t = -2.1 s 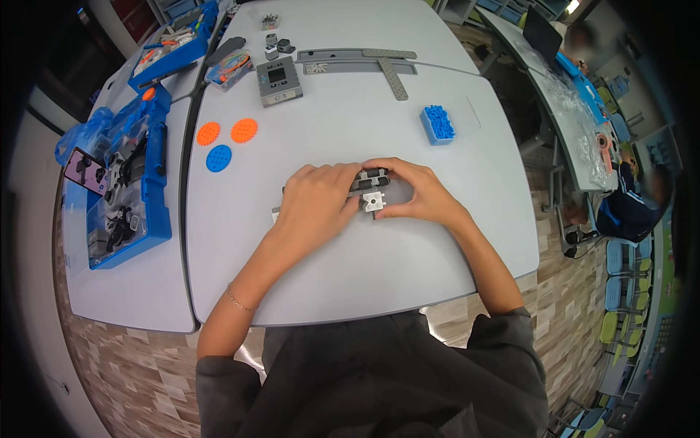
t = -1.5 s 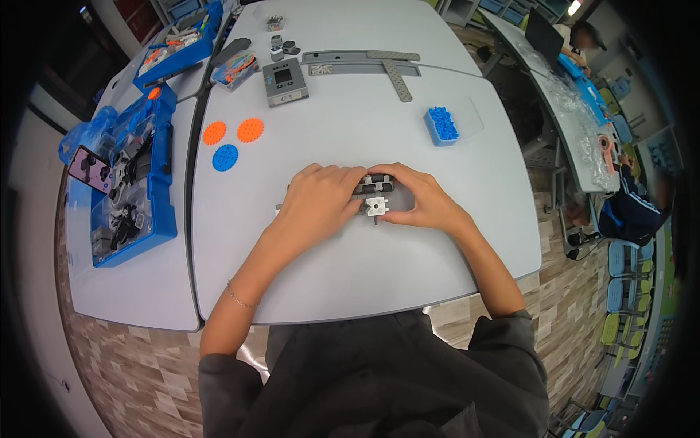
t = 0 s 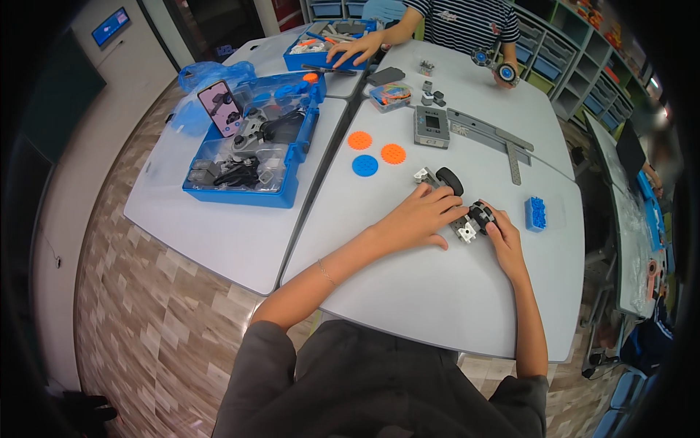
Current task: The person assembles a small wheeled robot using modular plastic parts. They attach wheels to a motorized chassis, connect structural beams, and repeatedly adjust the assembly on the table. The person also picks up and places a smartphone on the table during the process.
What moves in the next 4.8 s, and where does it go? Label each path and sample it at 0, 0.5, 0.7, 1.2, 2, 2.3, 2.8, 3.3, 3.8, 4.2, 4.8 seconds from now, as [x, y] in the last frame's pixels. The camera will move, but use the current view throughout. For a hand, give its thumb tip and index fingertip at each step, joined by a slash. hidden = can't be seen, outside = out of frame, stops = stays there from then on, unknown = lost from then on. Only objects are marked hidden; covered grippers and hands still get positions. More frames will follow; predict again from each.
left hand: [442, 249]/[465, 212] [222, 128]/[194, 115] [231, 134]/[200, 122] [233, 129]/[206, 122] [233, 130]/[206, 123] [233, 130]/[205, 123] [230, 129]/[204, 124] [415, 256]/[441, 219] [446, 245]/[482, 202] [447, 246]/[479, 206] [452, 251]/[480, 205]
right hand: [486, 224]/[482, 204] [490, 221]/[484, 208] [491, 221]/[484, 209] [489, 222]/[482, 210] [489, 222]/[483, 209] [490, 222]/[483, 209] [490, 222]/[483, 211] [486, 221]/[480, 211] [468, 244]/[483, 211] [455, 252]/[481, 214] [459, 250]/[484, 210]

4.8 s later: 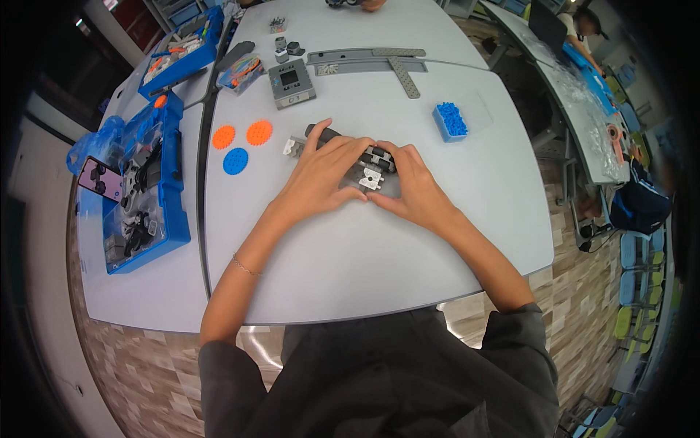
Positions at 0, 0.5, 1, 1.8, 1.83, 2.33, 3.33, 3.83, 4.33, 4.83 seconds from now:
left hand: [365, 204]/[373, 142] [354, 201]/[376, 142] [355, 194]/[369, 144] [363, 193]/[372, 150] [363, 193]/[371, 149] [361, 200]/[371, 145] [363, 193]/[374, 143] [362, 190]/[373, 142] [362, 188]/[372, 141] [359, 183]/[371, 143]

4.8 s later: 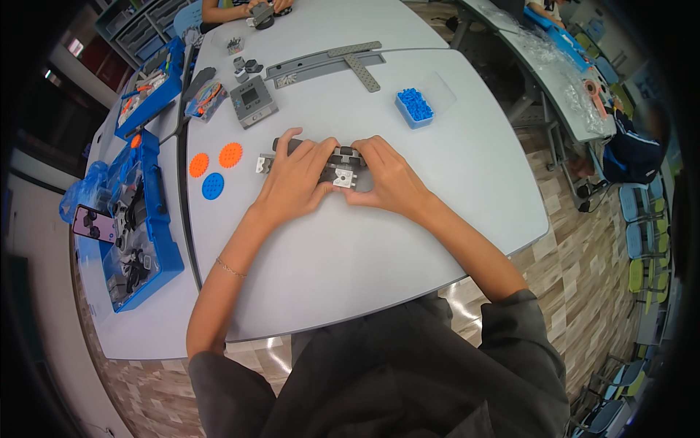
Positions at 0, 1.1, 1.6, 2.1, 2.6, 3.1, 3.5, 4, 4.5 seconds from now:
grey wheeled robot chassis: [329, 170] [329, 167] [330, 169] [328, 174] [310, 211] [316, 207] [316, 180] [317, 166] [318, 168]
left hand: [333, 186]/[336, 144] [337, 187]/[337, 142] [337, 184]/[337, 143] [329, 193]/[336, 152] [310, 235]/[321, 205] [323, 232]/[328, 187] [331, 203]/[333, 163] [331, 186]/[337, 152] [331, 187]/[343, 159]
right hand: [347, 189]/[355, 149] [356, 185]/[353, 145] [355, 184]/[352, 144] [355, 196]/[357, 152] [347, 236]/[349, 209] [346, 231]/[349, 196] [348, 200]/[351, 166] [346, 191]/[353, 156] [346, 195]/[352, 159]

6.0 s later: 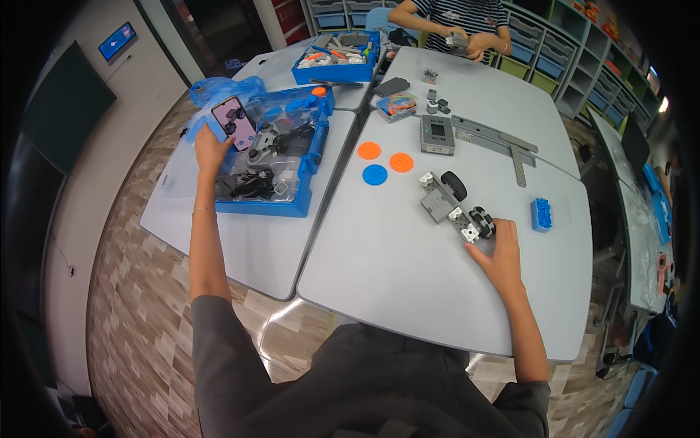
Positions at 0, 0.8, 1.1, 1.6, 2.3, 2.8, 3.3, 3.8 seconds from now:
left hand: [233, 139]/[209, 123] [250, 141]/[222, 136] [248, 143]/[222, 135] [246, 145]/[221, 135] [254, 135]/[228, 105] [432, 218]/[438, 179] [427, 219]/[424, 186] [430, 221]/[428, 189]
right hand: [470, 246]/[491, 225] [471, 247]/[491, 225] [471, 247]/[491, 225] [470, 246]/[490, 224] [463, 249]/[484, 221] [461, 252]/[476, 211] stops

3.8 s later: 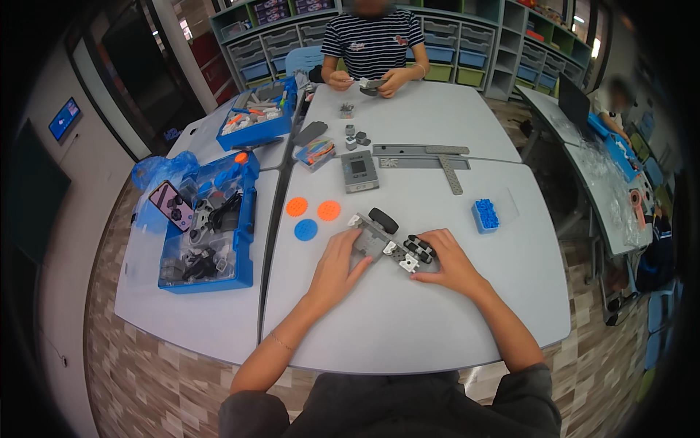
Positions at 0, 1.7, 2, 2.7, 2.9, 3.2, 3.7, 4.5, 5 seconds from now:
left hand: [369, 260]/[359, 230] [329, 240]/[308, 213] [175, 209]/[157, 209] [180, 202]/[164, 206] [182, 202]/[163, 206] [182, 203]/[163, 205] [180, 204]/[163, 207] [155, 218]/[148, 212] [352, 270]/[343, 236]

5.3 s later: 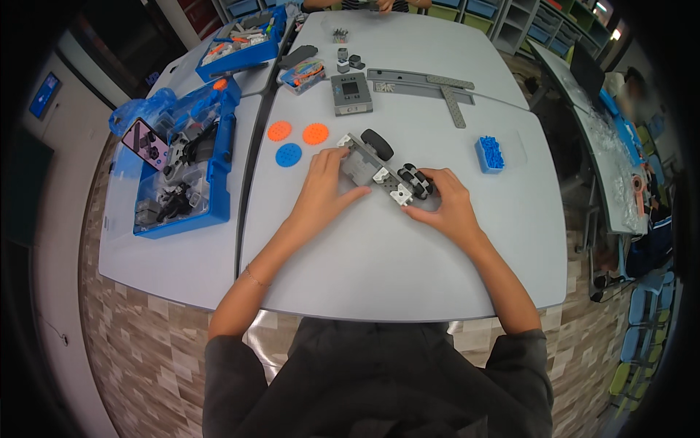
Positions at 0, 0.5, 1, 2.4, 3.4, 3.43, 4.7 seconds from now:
grey wheeled robot chassis: [380, 169] [393, 171] [390, 170] [398, 173] [406, 180] [406, 180] [409, 172]
grey perforated beam: [453, 107] [453, 107] [453, 107] [400, 154] [402, 158] [402, 158] [396, 125]
left hand: [364, 189]/[348, 150] [377, 175]/[373, 140] [370, 176]/[367, 142] [395, 188]/[376, 155] stops
right hand: [410, 208]/[421, 172] [398, 222]/[425, 194] [431, 202]/[434, 178] [409, 174]/[416, 153] [409, 181]/[414, 158] [411, 181]/[416, 158] [413, 155]/[416, 126]

